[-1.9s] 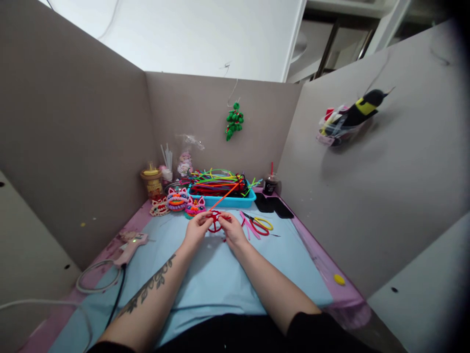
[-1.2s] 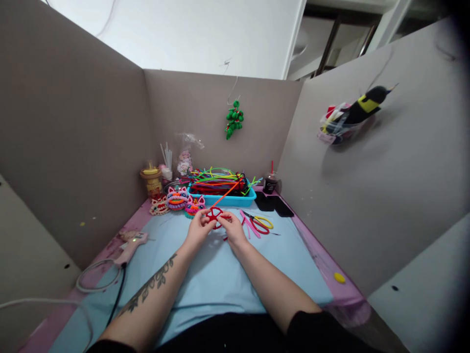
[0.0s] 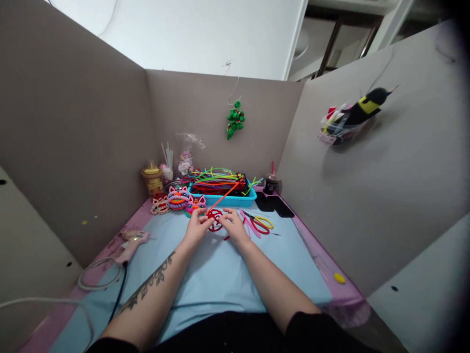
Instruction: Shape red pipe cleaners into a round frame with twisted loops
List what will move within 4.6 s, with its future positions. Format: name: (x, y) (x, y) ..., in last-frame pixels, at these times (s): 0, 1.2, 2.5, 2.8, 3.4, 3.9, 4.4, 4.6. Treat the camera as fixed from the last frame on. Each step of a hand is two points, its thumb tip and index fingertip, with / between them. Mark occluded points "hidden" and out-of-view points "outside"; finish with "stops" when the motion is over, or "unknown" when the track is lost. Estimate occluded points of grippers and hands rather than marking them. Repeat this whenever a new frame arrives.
right hand: (219, 219)/(219, 221) (221, 224)/(215, 225) (213, 228)/(211, 230) (215, 227)/(210, 227) (220, 221)/(220, 223) (219, 222)/(217, 223) (218, 223)/(215, 224) (218, 226)/(212, 217)

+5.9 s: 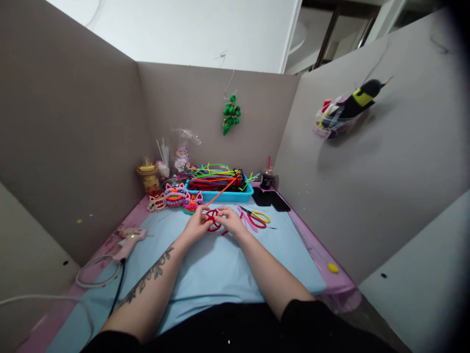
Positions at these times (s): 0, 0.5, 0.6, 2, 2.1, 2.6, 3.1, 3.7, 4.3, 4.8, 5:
red pipe cleaner wheel frame: (213, 221) (215, 212) (214, 211) (213, 217) (212, 217) (211, 217) (212, 219) (212, 220) (209, 212) (212, 210) (212, 210)
left hand: (213, 222)/(210, 212) (211, 215)/(205, 205) (213, 217)/(207, 205) (216, 218)/(214, 210) (215, 217)/(213, 209) (212, 214)/(206, 207) (213, 215)/(205, 208) (213, 216)/(207, 209) (209, 211)/(203, 206) (213, 213)/(206, 208) (213, 214)/(206, 207)

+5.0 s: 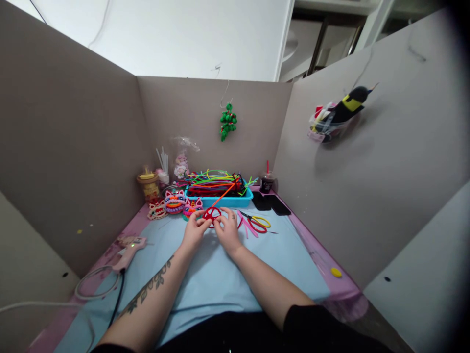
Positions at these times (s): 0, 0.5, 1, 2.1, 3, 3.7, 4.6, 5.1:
red pipe cleaner wheel frame: (212, 216) (209, 217) (211, 220) (210, 228) (211, 225) (213, 221) (211, 219) (215, 216)

